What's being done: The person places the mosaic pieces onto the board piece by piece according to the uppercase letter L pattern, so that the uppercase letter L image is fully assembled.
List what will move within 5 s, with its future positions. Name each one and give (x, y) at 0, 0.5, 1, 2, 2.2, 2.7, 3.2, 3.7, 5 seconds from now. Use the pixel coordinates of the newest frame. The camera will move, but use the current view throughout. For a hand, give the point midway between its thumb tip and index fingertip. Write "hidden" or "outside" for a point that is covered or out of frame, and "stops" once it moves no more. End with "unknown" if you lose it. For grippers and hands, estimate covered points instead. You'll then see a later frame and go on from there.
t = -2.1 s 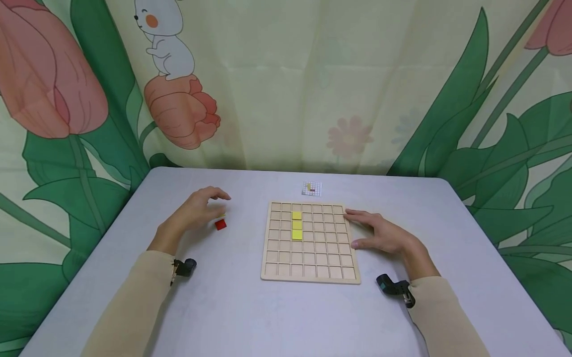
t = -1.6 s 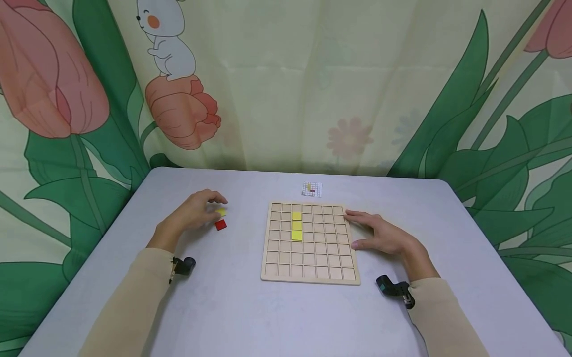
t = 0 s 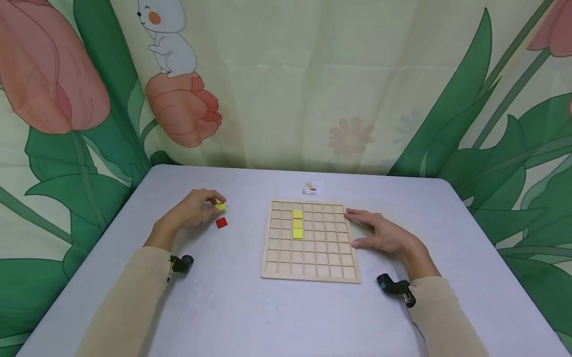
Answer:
yellow square mosaic tile: (221, 206) (227, 203) (240, 204) (268, 210) (276, 213) (292, 228) (297, 235) (297, 241) (297, 244)
left hand: (224, 208) (228, 204) (242, 205) (272, 213) (280, 215) (296, 230) (301, 237) (302, 242) (286, 227)

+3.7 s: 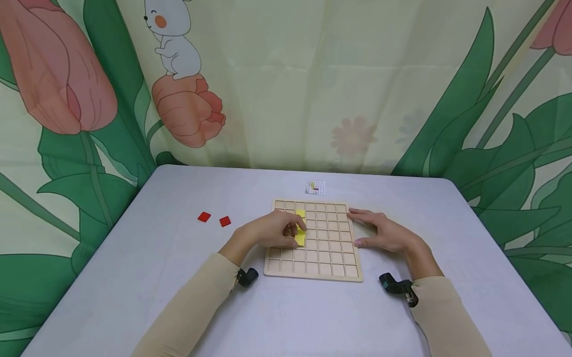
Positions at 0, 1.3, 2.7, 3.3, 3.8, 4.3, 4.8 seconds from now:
left hand: (304, 241) (288, 226) (234, 216) (218, 210) (211, 212) (210, 213) (208, 219)

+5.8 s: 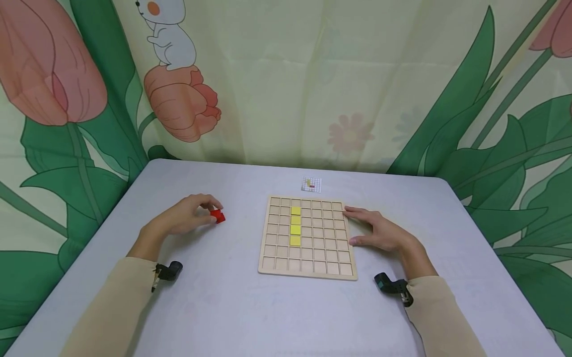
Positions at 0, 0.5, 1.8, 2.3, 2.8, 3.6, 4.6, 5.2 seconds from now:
red square mosaic tile: (215, 213) (234, 215) (273, 219) (290, 221) (299, 229) (308, 240) stops
left hand: (219, 216) (238, 218) (278, 222) (297, 224) (305, 230) (315, 242) (304, 239) (278, 226)

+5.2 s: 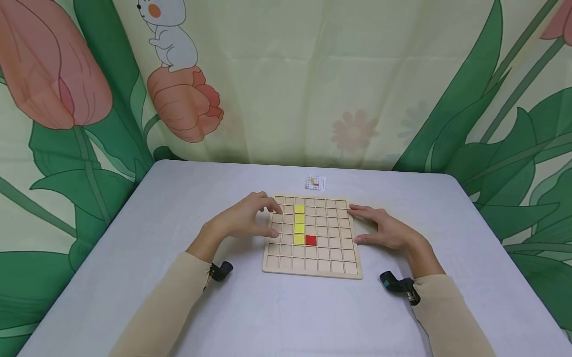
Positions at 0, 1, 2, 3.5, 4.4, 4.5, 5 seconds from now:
red square mosaic tile: (222, 213) (222, 213) (222, 213) (227, 219) (259, 211) (263, 212) (285, 217)
left hand: (281, 225) (243, 219) (229, 219) (230, 220) (262, 212) (266, 212) (289, 220)

